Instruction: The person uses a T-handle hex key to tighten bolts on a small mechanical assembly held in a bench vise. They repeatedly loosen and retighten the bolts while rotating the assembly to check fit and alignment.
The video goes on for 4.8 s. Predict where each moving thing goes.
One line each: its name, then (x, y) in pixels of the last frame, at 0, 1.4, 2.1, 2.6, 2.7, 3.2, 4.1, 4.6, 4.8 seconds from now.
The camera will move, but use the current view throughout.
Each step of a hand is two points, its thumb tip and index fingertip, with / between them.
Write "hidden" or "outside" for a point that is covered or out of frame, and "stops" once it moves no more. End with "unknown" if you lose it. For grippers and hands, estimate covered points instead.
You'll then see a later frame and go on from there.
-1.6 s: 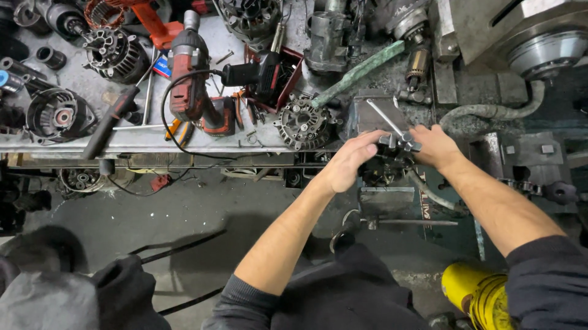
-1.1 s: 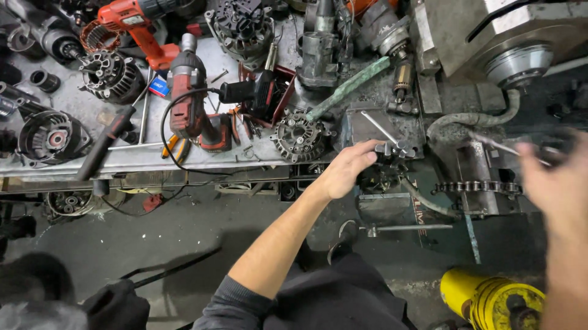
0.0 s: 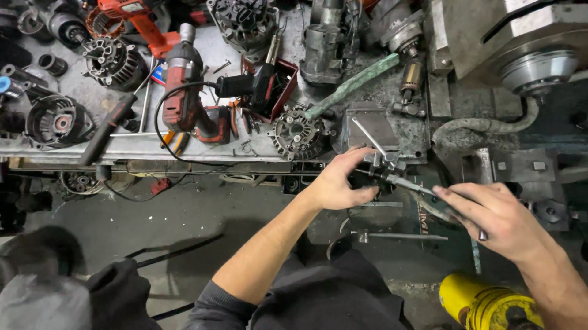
T-handle socket wrench: (430, 192) (430, 191) (448, 189) (451, 211) (447, 210) (430, 180) (447, 183) (467, 187) (418, 198)
left hand: (375, 192)/(379, 154) (380, 184)/(390, 149) (374, 192)/(391, 144) (391, 182)/(405, 152) (391, 183)/(406, 154) (382, 191)/(390, 151) (384, 195)/(400, 158) (381, 194)/(394, 159) (382, 192)/(393, 159)
right hand: (462, 216)/(439, 188) (452, 208)/(437, 183) (467, 208)/(460, 188) (463, 227)/(464, 212) (460, 225)/(460, 210) (459, 194)/(444, 176) (488, 185)/(483, 176) (479, 205)/(477, 205) (417, 211)/(426, 207)

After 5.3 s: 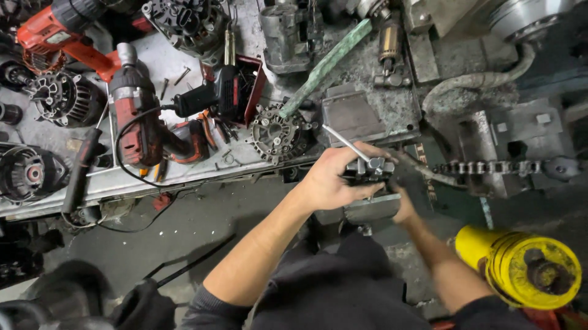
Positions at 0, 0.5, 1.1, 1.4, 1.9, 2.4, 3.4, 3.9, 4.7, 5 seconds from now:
metal bearing puller with sliding handle: (369, 169) (369, 168) (369, 168) (369, 168) (367, 159) (371, 161) (351, 151) (386, 153) (391, 150) (379, 156)
left hand: (380, 191)/(385, 158) (335, 183)/(337, 151) (304, 217)/(300, 192) (345, 215)/(337, 151) (359, 214)/(357, 150) (362, 220)/(350, 140) (367, 210)/(353, 147) stops
right hand: (381, 204)/(385, 183) (439, 187)/(453, 190) (401, 131)/(394, 108) (433, 151)/(361, 130) (396, 171)/(359, 139) (389, 166)/(402, 139) (347, 157)/(398, 147) (434, 120)/(451, 130) (449, 99)/(465, 89) (430, 202)/(438, 189)

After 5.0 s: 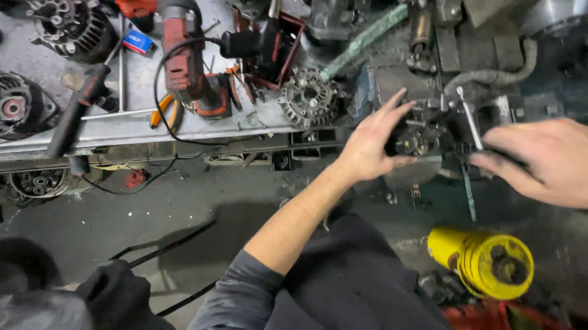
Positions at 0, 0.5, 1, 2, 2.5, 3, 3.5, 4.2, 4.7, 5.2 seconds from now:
metal bearing puller with sliding handle: (434, 108) (434, 106) (425, 97) (400, 99) (406, 98) (364, 79) (411, 101) (419, 120) (418, 95) (418, 95)
small black bearing ring: hidden hidden hidden hidden hidden hidden (381, 133) (371, 133) (276, 164) (180, 127)
left hand: (410, 163)/(409, 97) (408, 164)/(405, 103) (412, 159)/(394, 100) (406, 141)/(385, 108) (402, 139)/(382, 108) (398, 139)/(378, 111) (405, 142)/(375, 115) (383, 139)/(376, 121) (290, 153)/(284, 148) (186, 113)/(185, 115)
right hand: (480, 152)/(484, 143) (419, 70)/(426, 55) (498, 131)/(496, 119) unknown

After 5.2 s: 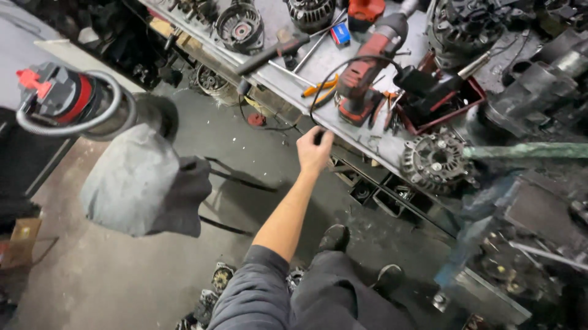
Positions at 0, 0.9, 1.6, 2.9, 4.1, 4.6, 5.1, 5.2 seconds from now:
metal bearing puller with sliding handle: (551, 266) (551, 266) (551, 266) (520, 254) (518, 248) (521, 248) stops
black-handled screwdriver: hidden hidden (478, 142) outside outside outside outside outside
small black bearing ring: (318, 138) hidden outside hidden hidden hidden hidden hidden
left hand: (329, 132)/(326, 132) (461, 144)/(458, 146) (473, 134)/(462, 122) (499, 297)/(545, 229) (492, 292)/(539, 231) (498, 295)/(541, 232) (499, 293)/(539, 229) (499, 294)/(536, 229)
right hand: (524, 266)/(523, 261) outside outside outside outside outside outside outside

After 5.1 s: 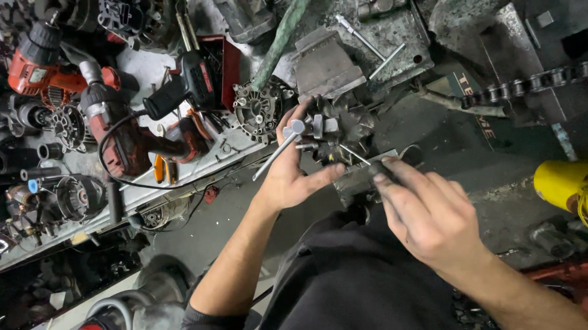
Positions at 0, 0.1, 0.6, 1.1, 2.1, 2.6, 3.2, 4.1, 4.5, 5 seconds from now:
metal bearing puller with sliding handle: (314, 127) (317, 127) (308, 138) (297, 150) (312, 128) (312, 123) (319, 117) (328, 107) (337, 116) (349, 120)
black-handled screwdriver: (377, 169) (381, 165) (387, 167) (385, 177) (386, 142) (394, 143) (376, 172) (344, 62) (364, 65) (394, 48)
left hand: (342, 173)/(307, 101) (342, 174)/(307, 102) (342, 174)/(309, 101) (342, 172)/(314, 97) (338, 170)/(311, 95) (338, 173)/(312, 98) (338, 171)/(309, 104) (194, 124)/(237, 97) outside (402, 31)/(323, 9)
right hand: (385, 185)/(389, 178) (388, 184)/(390, 177) (393, 185)/(402, 176) (385, 195)/(403, 185) (420, 172)/(390, 143) (423, 167)/(393, 145) (390, 202)/(375, 180) (367, 82)/(358, 67) (373, 85)/(354, 84) (382, 68)/(371, 53)

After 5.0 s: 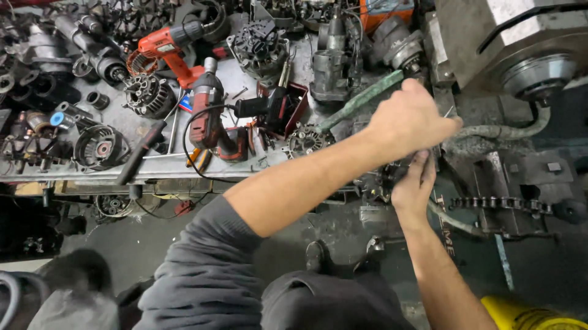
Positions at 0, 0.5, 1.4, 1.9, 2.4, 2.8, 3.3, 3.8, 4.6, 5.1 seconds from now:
metal bearing puller with sliding handle: (390, 171) (374, 165) (379, 155) (383, 149) (390, 157) (391, 174) (382, 167) (370, 157) (358, 174) (354, 179)
black-handled screwdriver: (432, 142) (432, 145) (428, 146) (430, 143) (428, 150) (439, 137) (435, 133) (400, 101) hidden hidden
left hand: (459, 125)/(411, 98) (437, 225)/(432, 195) (401, 177)/(406, 130) (388, 118)/(400, 85) (471, 65)/(469, 118) (513, 207)/(466, 202) (441, 187)/(424, 165) (368, 183)/(353, 130) (384, 188)/(378, 157) (388, 190)/(377, 159)
right hand: (423, 149)/(412, 141) (453, 212)/(456, 185) (382, 162)/(410, 143) (405, 153)/(414, 148) (412, 160)/(422, 146) (409, 170)/(413, 160) (420, 150)/(427, 143) (388, 117)/(388, 95) (381, 170)/(383, 161) (378, 192)/(361, 168)

